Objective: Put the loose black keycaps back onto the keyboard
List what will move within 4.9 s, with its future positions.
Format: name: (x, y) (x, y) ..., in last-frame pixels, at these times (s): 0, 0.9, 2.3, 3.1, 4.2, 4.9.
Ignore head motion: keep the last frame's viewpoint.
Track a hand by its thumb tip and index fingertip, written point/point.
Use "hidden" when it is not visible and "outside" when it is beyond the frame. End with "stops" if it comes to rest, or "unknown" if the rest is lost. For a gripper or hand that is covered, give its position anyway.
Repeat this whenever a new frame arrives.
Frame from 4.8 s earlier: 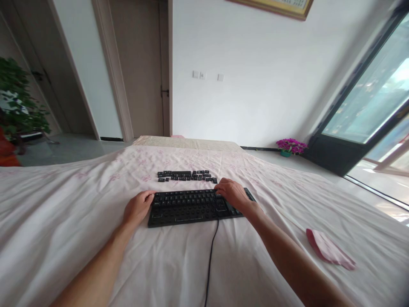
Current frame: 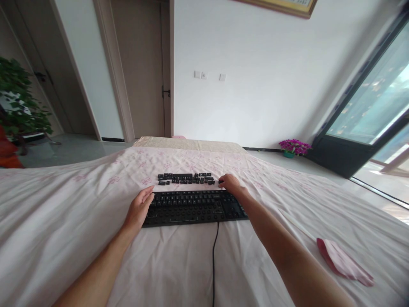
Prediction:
black keycap: (219, 183) (220, 205) (220, 206) hidden hidden hidden

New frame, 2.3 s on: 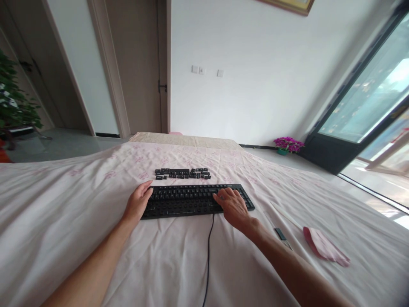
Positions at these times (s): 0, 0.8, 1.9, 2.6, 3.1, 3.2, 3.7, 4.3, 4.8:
left hand: (153, 188)/(153, 181) (155, 184)/(156, 179) (153, 188)/(153, 181) (152, 188)/(153, 182) (148, 193)/(150, 186) (148, 193)/(150, 185) (143, 191)/(147, 185) (143, 190)/(148, 186) (139, 190)/(144, 185)

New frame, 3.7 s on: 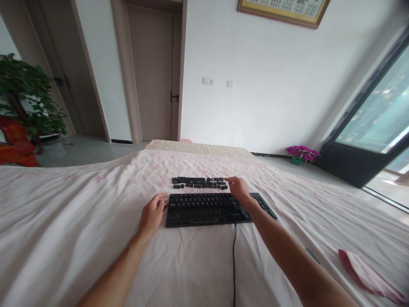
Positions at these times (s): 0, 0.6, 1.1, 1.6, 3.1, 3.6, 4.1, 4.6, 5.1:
wide black keycap: (176, 186) (176, 186) (176, 186) (175, 186) (170, 206) (170, 208) stops
left hand: (163, 201)/(166, 195) (163, 200)/(167, 196) (160, 200)/(164, 194) (159, 201)/(164, 194) (160, 200)/(165, 196) (160, 201)/(165, 196) (164, 204)/(168, 201) (168, 212)/(170, 208) (168, 211)/(170, 207)
right hand: (231, 183)/(224, 179) (212, 180)/(208, 178) (179, 185)/(178, 183) (177, 184)/(175, 187) (173, 209)/(171, 210) (172, 212)/(173, 215) (172, 211)/(170, 213) (174, 210)/(172, 209) (174, 211)/(173, 211)

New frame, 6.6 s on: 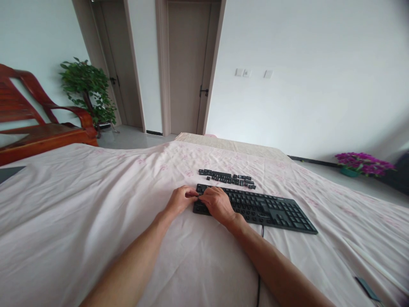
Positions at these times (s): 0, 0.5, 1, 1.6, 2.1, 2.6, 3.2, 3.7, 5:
small black keycap: (208, 178) (208, 178) (208, 178) (208, 177) (208, 179) (207, 199) (207, 199) (208, 199) hidden
left hand: (197, 199)/(199, 195) (193, 193)/(195, 190) stops
right hand: (201, 199)/(200, 201) (204, 202)/(200, 204) (215, 178)/(213, 177) (209, 176)/(210, 177) (209, 180)/(209, 179) (208, 199)/(208, 199) (208, 200)/(210, 203) (210, 204)/(209, 204) (216, 176)/(215, 177)

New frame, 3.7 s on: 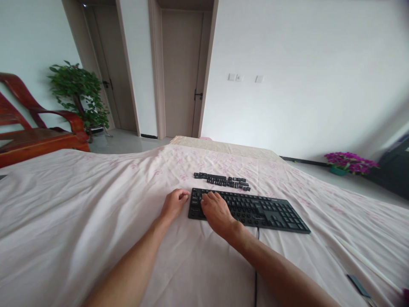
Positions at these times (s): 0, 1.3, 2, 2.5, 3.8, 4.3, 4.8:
small black keycap: (208, 181) (209, 181) (206, 183) (207, 182) (206, 203) stops
right hand: (205, 208)/(204, 208) (211, 179)/(210, 180) (209, 183)/(207, 183) (209, 183)/(207, 182) (208, 204)/(207, 206) (212, 207)/(209, 209) (215, 210)/(206, 207)

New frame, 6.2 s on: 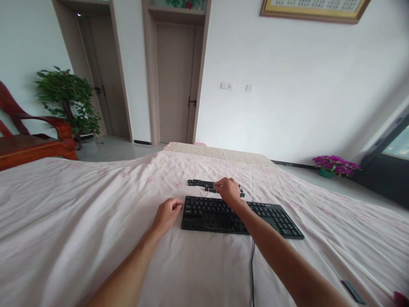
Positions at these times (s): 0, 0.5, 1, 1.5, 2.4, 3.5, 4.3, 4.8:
small black keycap: (206, 188) (206, 188) (206, 188) (204, 192) (206, 194) (206, 214) stops
right hand: (217, 186)/(215, 186) (207, 188)/(208, 188) (208, 187)/(208, 189) (206, 191)/(203, 190) (207, 194)/(205, 191) (207, 213)/(205, 214) (208, 215)/(205, 217) (208, 214)/(204, 213)

